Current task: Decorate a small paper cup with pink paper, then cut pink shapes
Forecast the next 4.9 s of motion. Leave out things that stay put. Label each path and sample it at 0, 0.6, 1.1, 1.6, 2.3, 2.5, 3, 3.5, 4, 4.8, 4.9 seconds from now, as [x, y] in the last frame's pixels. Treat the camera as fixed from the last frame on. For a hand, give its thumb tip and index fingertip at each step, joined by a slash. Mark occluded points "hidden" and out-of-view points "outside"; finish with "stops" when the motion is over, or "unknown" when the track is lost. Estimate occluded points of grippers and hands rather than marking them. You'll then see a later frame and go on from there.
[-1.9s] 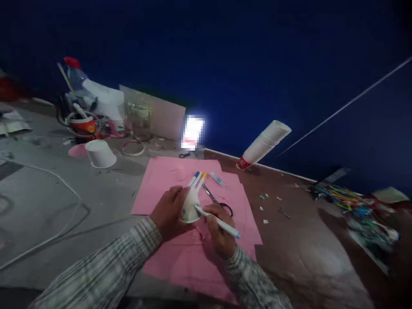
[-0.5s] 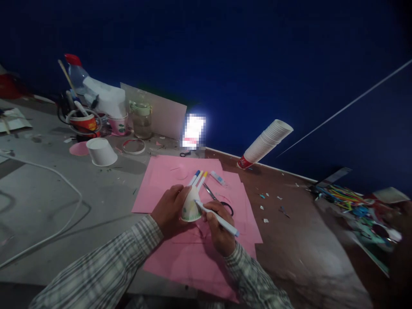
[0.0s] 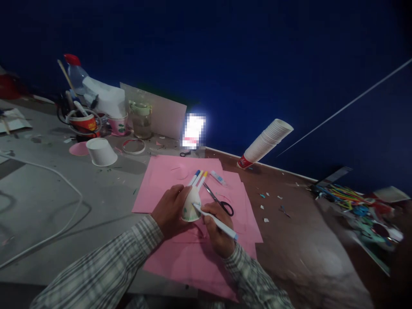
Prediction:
right hand: [208, 215]/[200, 211] [209, 215]/[201, 212] [209, 215]/[201, 212] [210, 214]/[202, 211] [210, 214]/[202, 212] [209, 215]/[203, 211] [208, 215]/[201, 211] [208, 215]/[200, 211] [208, 213]/[206, 202] [213, 222]/[202, 208] [213, 220]/[201, 209]

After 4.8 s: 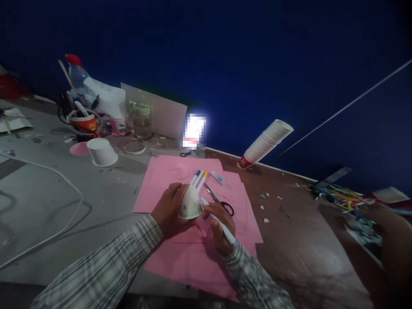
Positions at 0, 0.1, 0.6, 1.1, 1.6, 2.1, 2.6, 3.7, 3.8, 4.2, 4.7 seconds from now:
small white paper cup with drawings: [191, 203] [191, 203] [190, 205] [191, 205] [190, 203] [195, 199] [199, 197] [189, 195] [190, 198] [196, 210] [206, 204]
white marker with light blue end: [220, 222] [219, 223] [217, 224] [219, 223] [206, 223] [218, 220] [219, 221] [224, 218] [221, 219] [218, 212] [227, 206]
left hand: [196, 212]/[192, 184] [195, 212]/[192, 185] [196, 213]/[193, 186] [195, 214]/[192, 186] [198, 216]/[192, 185] [199, 219]/[191, 182] [197, 216]/[187, 180] [191, 208]/[182, 180] [193, 210]/[184, 181] [198, 217]/[196, 195] [190, 207]/[191, 192]
right hand: [214, 222]/[202, 208] [213, 220]/[201, 209] [210, 219]/[197, 212] [212, 220]/[202, 209] [203, 213]/[197, 205] [209, 209]/[211, 204] [213, 208]/[211, 204] [217, 209]/[213, 200] [213, 209]/[208, 202] [203, 213]/[209, 195] [211, 205]/[222, 189]

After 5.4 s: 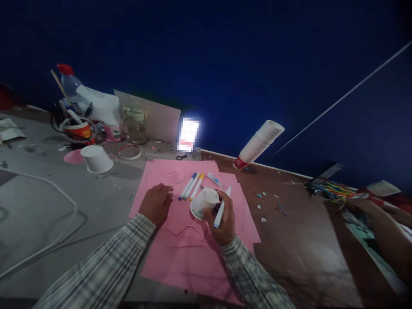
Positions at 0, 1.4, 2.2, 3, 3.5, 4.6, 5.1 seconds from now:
small white paper cup with drawings: [203, 203] [189, 204] [202, 160] stops
white marker with light blue end: [221, 209] [208, 207] [212, 158] [217, 198] [210, 200] [207, 210] [208, 203]
light blue marker cap: hidden [163, 186] [169, 190] [178, 198] [182, 200] hidden [186, 204]
left hand: [171, 193]/[173, 191] [162, 186]/[165, 185] [169, 191]/[173, 187] [181, 201]/[183, 197] [182, 201]/[186, 199] [186, 224]/[190, 223] [171, 203]/[177, 193]
right hand: [206, 208]/[217, 191] [192, 208]/[201, 189] [203, 163]/[208, 151] [224, 187]/[208, 194] [205, 193]/[201, 200] [200, 205]/[190, 219] [210, 193]/[198, 200]

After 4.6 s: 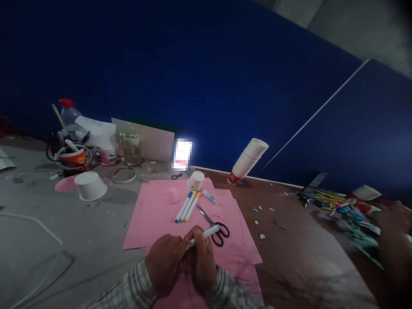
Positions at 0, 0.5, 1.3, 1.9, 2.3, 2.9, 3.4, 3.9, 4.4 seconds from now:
white marker with light blue end: [205, 233] [206, 225] [160, 178] stops
pink paper disc with rim: [171, 196] [171, 196] [170, 197] [170, 198] [185, 217] [177, 233] [176, 244] [160, 241] [142, 238]
white and blue glue stick: [210, 197] [210, 197] [210, 197] [210, 197] [210, 197] [210, 197] [212, 195] [172, 228] [140, 213]
left hand: [184, 251]/[189, 249] [169, 229]/[174, 217] [156, 209]/[163, 209] [158, 210]/[164, 209] [167, 213]/[173, 205] [181, 223]/[178, 227] [177, 224]/[177, 215] [172, 228]/[176, 223] [153, 209]/[150, 214]
right hand: [198, 228]/[189, 245] [207, 215]/[196, 223] [153, 179]/[155, 174] [166, 196]/[163, 194] [190, 203]/[181, 206] [186, 223]/[179, 215] [218, 200]/[216, 196] [181, 235]/[178, 236] [187, 239]/[195, 243]

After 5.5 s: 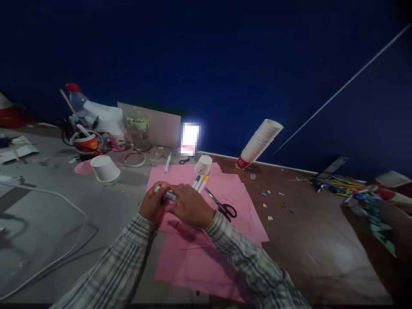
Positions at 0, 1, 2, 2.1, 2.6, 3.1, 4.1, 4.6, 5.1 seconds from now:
pink paper disc with rim: hidden [143, 215] [185, 208] [186, 209] [188, 212] [188, 210] [189, 212] [194, 218] [196, 220]
white and blue glue stick: [167, 194] [142, 195] [259, 167] [255, 168] [240, 170] [252, 158] [250, 171] [214, 206] [216, 205]
tall stack of paper cups: [259, 143] [259, 143] [259, 143] [259, 144] [259, 143] [254, 139] [229, 134] stops
right hand: [168, 204]/[167, 192] [150, 202]/[134, 194] [248, 172]/[258, 165] [247, 173]/[252, 166] [228, 173]/[234, 163] [238, 158]/[252, 153] [235, 171]/[246, 164] [216, 208]/[208, 201] unknown

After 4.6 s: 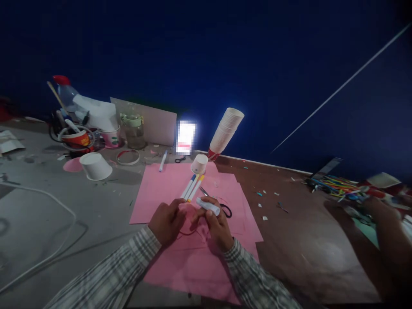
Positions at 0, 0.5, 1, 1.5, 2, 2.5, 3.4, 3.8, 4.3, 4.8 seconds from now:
pink paper disc with rim: [187, 219] [190, 221] [174, 243] [174, 243] [174, 243] [174, 243] [174, 243] [183, 233] [188, 214] [189, 213]
white and blue glue stick: [208, 206] [209, 205] [211, 204] [192, 207] [192, 208] [192, 209] [202, 201] [216, 198] [198, 218] [194, 219]
left hand: [184, 208]/[186, 203] [184, 212]/[187, 206] [181, 213]/[189, 205] [186, 211]/[188, 204] [185, 210]/[186, 204] [187, 211]/[187, 206] [184, 228]/[184, 195] [181, 217]/[182, 222] [182, 205]/[183, 209] [184, 210]/[187, 208]

